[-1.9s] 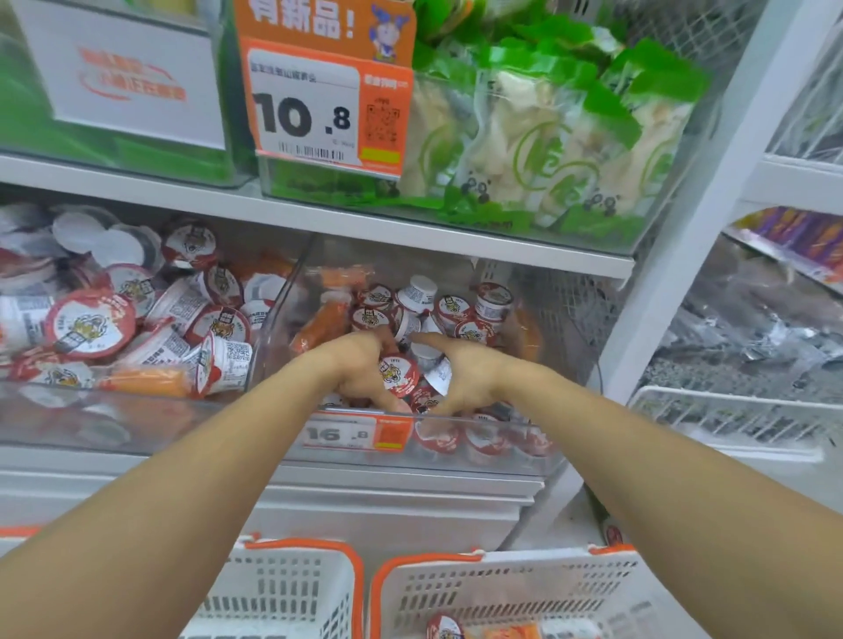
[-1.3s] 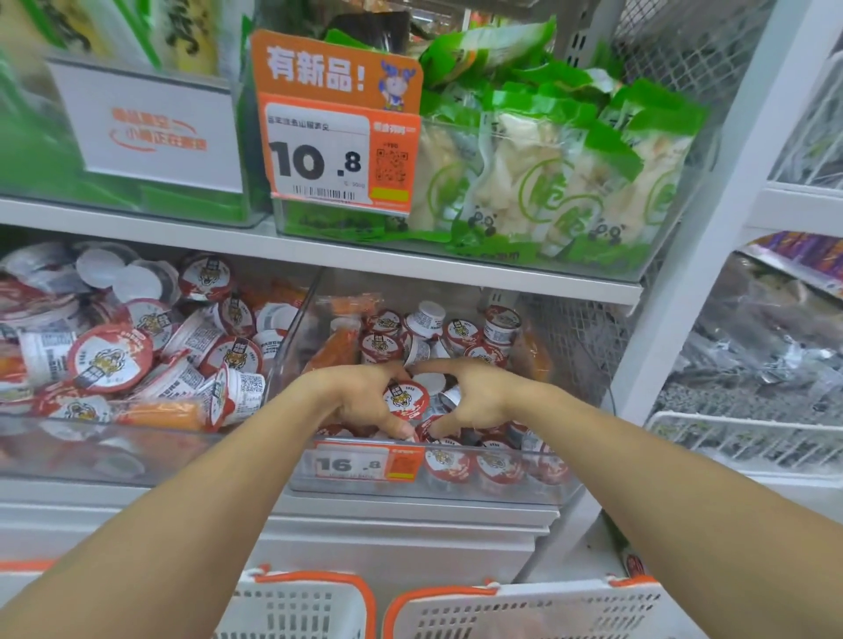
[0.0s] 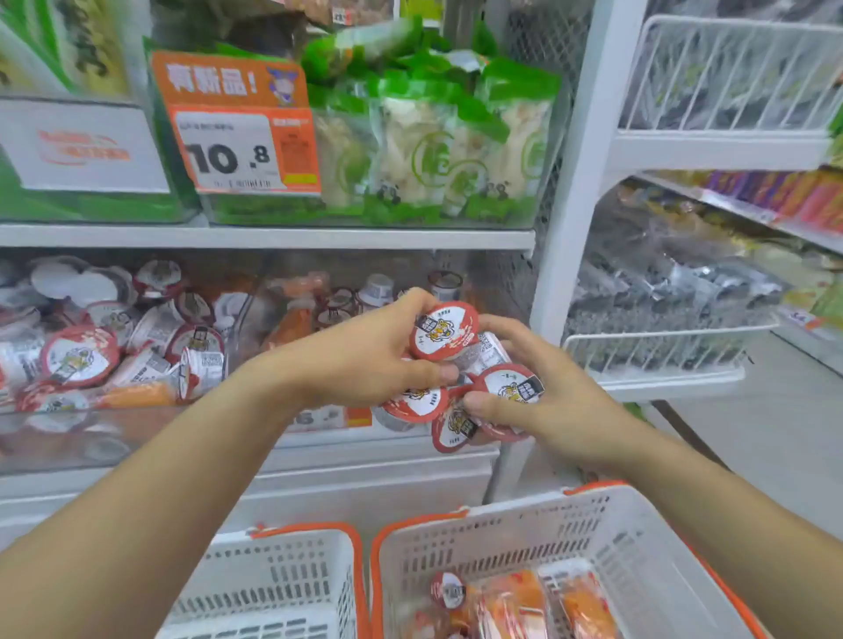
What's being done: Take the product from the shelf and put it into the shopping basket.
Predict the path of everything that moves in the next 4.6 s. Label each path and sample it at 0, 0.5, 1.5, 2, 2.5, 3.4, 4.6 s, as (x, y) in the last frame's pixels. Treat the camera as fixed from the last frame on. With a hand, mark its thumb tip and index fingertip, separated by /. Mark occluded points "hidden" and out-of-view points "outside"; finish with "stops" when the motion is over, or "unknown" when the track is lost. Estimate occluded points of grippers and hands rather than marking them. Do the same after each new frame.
bunch of red-lidded sauce cups: (457, 375) outside hidden hidden hidden hidden hidden
bunch of sauce cups with an orange packet: hidden hidden (427, 357) (405, 345) (412, 340) (407, 340) (445, 356)
left hand: (457, 370)/(451, 327) outside/(527, 624) (424, 385)/(394, 366) (386, 372)/(381, 342) (420, 391)/(395, 356) (407, 379)/(412, 381) (436, 354)/(433, 332)
right hand: (465, 401)/(463, 328) outside/(521, 633) (435, 375)/(443, 299) (409, 351)/(428, 285) (423, 357)/(421, 332) (413, 355)/(409, 318) (438, 341)/(445, 316)

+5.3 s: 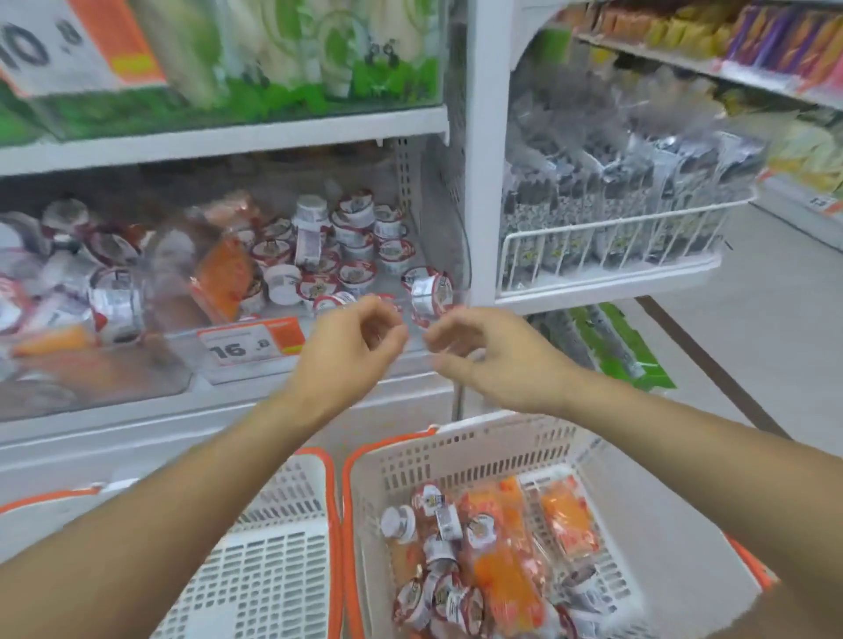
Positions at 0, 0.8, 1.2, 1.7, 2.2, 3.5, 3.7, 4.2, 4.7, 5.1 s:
pair of white sauce cups with red lids: hidden (325, 321) (319, 321) (323, 328) (302, 324) (348, 404) (414, 522) hidden hidden hidden
bunch of red-lidded sauce cups: hidden (334, 293) (335, 289) (346, 291) (342, 280) (457, 406) (506, 490) hidden hidden hidden
orange snack packet: (221, 278) (221, 278) (221, 278) (221, 278) (221, 278) (221, 278) (221, 278) (221, 278) (239, 251) (274, 265)
bunch of red-lidded sauce cups: hidden hidden hidden hidden hidden (298, 260) (298, 260) (298, 260) (296, 261) (333, 236)
left hand: (404, 328)/(400, 330) (325, 326)/(329, 277) (325, 325)/(331, 280) (350, 328)/(355, 306) (309, 329)/(323, 313) (365, 416)/(389, 368) (436, 526)/(448, 470) (277, 265)/(260, 238) (255, 259)/(245, 258) (262, 260)/(273, 233)
right hand: (433, 359)/(427, 345) (346, 334)/(325, 269) (333, 312)/(331, 271) (338, 299)/(356, 279) (337, 287)/(354, 275) (458, 419)/(483, 402) (483, 516)/(483, 488) (327, 256)/(329, 213) (282, 281)/(283, 247) (311, 258)/(321, 217)

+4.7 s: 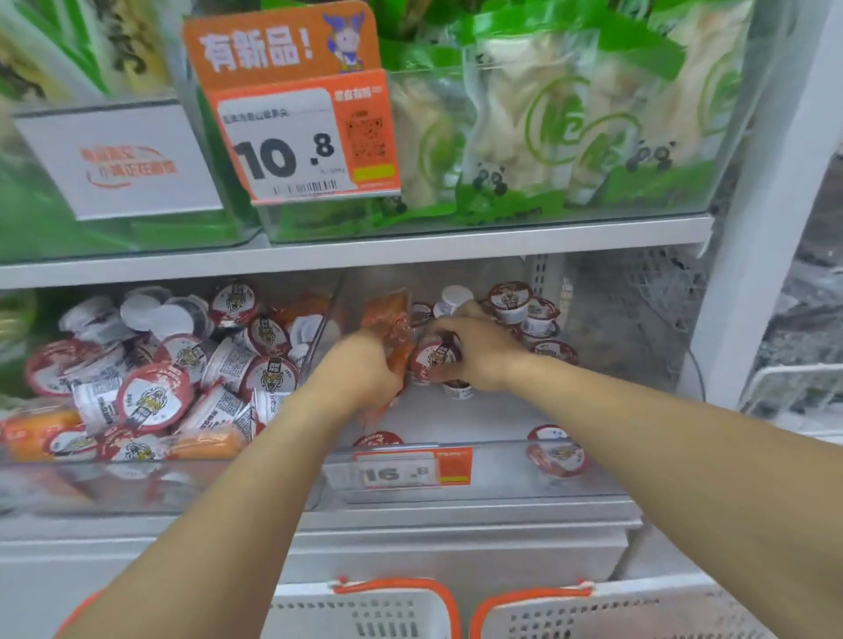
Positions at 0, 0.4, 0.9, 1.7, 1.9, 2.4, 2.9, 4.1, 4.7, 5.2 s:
orange snack packet: (387, 345) (436, 372) outside hidden hidden hidden hidden hidden hidden hidden
bunch of red-lidded sauce cups: (437, 356) (509, 344) outside hidden hidden hidden hidden hidden hidden hidden
orange snack packet: (386, 310) (386, 310) (386, 310) (453, 409) (452, 415) (456, 417) (450, 413) (446, 413) (521, 379) outside
bunch of red-lidded sauce cups: hidden hidden (540, 404) (540, 404) (540, 404) (537, 399) (514, 393) (494, 388) (779, 504) outside
left hand: (409, 358)/(394, 354) (429, 368)/(440, 336) outside (462, 434)/(468, 372) (455, 435)/(454, 376) (468, 441)/(447, 379) (465, 432)/(442, 366) (454, 413)/(455, 366) (527, 385)/(550, 342) outside
right hand: (425, 380)/(425, 339) (490, 372)/(499, 322) outside (566, 449)/(536, 349) (539, 435)/(516, 355) (550, 435)/(531, 371) (517, 442)/(488, 367) (483, 412)/(464, 368) (733, 546)/(675, 415) outside

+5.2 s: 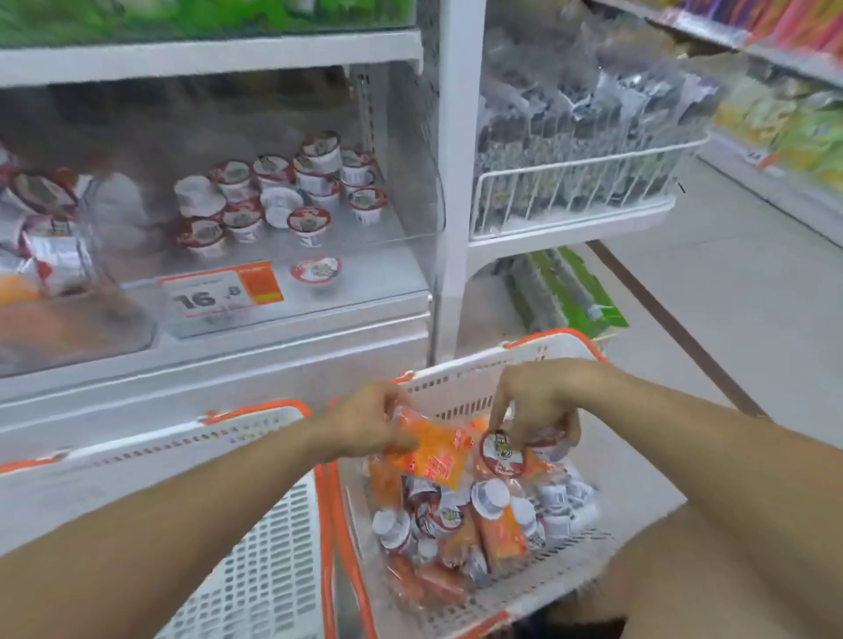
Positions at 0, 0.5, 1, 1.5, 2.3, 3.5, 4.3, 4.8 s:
orange snack packet: (431, 449) (459, 439) hidden hidden hidden hidden hidden hidden
bunch of red-lidded sauce cups: (518, 449) (499, 475) hidden hidden hidden hidden hidden hidden
bunch of red-lidded sauce cups: (327, 169) (327, 169) (327, 169) (311, 178) (299, 180) (308, 194) (327, 202) (324, 202)
bunch of red-lidded sauce cups: hidden hidden (226, 190) (244, 202) (253, 202) (263, 217) (256, 233) (258, 240)
left hand: (416, 448)/(415, 420) (334, 251)/(334, 255) (245, 232)/(203, 156) (254, 246)/(235, 199) (286, 232)/(252, 164) (280, 252)/(280, 212) (295, 211)/(286, 217) (327, 196)/(300, 221)
right hand: (521, 446)/(492, 431) (404, 375)/(389, 343) (297, 220)/(295, 125) (306, 223)/(319, 141) (299, 225)/(293, 152) (297, 226)/(307, 178) (308, 222)/(306, 195) (303, 214)/(291, 193)

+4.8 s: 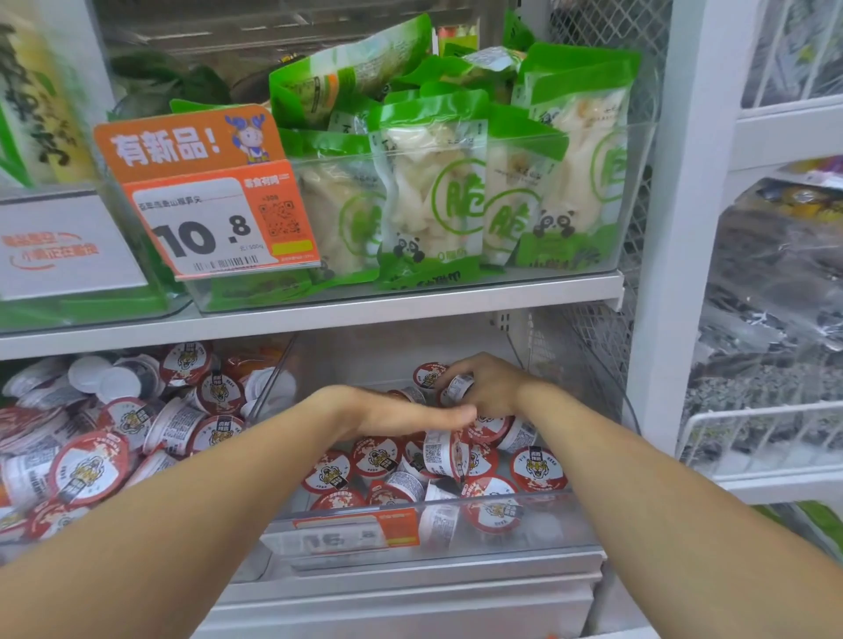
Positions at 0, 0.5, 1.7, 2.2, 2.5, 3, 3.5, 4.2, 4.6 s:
bunch of red-lidded sauce cups: (464, 398) (466, 401) (471, 388) (492, 387) (494, 389) (492, 401) (503, 409) outside outside
bunch of red-lidded sauce cups: (395, 451) (391, 461) (374, 483) (388, 483) (402, 475) (393, 480) (388, 444) outside outside
left hand: (483, 419)/(437, 419) (450, 473)/(418, 447) (442, 487)/(430, 458) (445, 488)/(442, 442) (421, 436)/(417, 450) (426, 449)/(396, 470) (422, 423)/(410, 412) outside outside
right hand: (442, 414)/(431, 387) (434, 423)/(433, 398) (446, 384)/(461, 367) (469, 385)/(489, 366) (471, 388)/(491, 369) (468, 401)/(490, 377) (477, 408)/(499, 384) outside outside

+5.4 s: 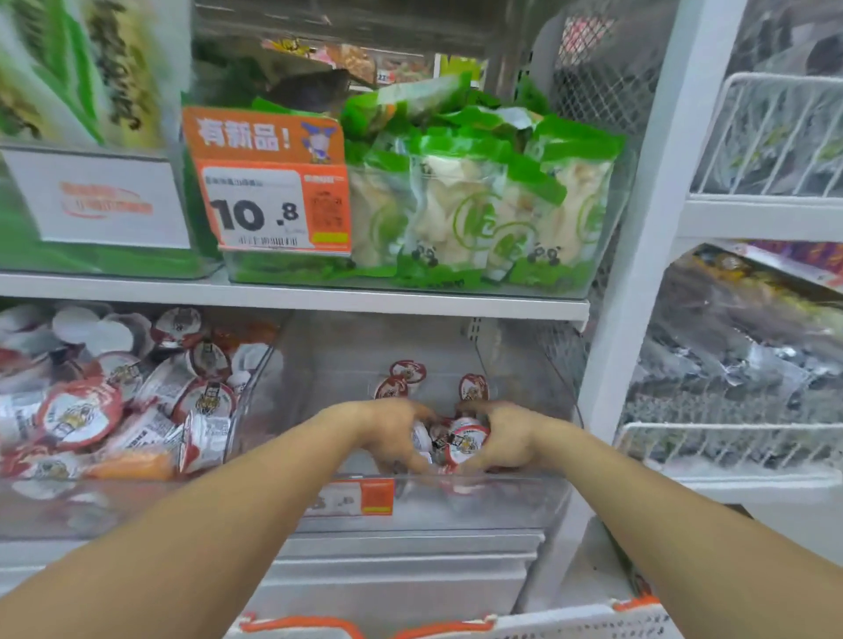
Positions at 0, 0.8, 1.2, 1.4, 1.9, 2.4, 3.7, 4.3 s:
bunch of red-lidded sauce cups: (448, 441) (429, 430) (424, 424) (425, 422) (424, 395) (562, 570) hidden hidden
few red-lidded sauce cups: (400, 379) (400, 379) (400, 379) (400, 379) (400, 379) (400, 379) (400, 379) (398, 405)
red-lidded sauce cup: (473, 389) (473, 389) (473, 389) (473, 389) (473, 389) (473, 389) (473, 389) (435, 421)
left hand: (434, 470)/(439, 419) (427, 454)/(418, 412) (430, 436)/(422, 404) (422, 426)/(413, 375) (424, 387)/(421, 340) (566, 568)/(550, 467) (412, 409)/(395, 349) (417, 423)/(422, 389)
right hand: (458, 475)/(458, 413) (402, 422)/(423, 407) (418, 385)/(419, 384) (415, 391)/(418, 379) (421, 369)/(428, 336) (578, 539)/(563, 473) (441, 429)/(458, 363) (421, 413)/(430, 382)

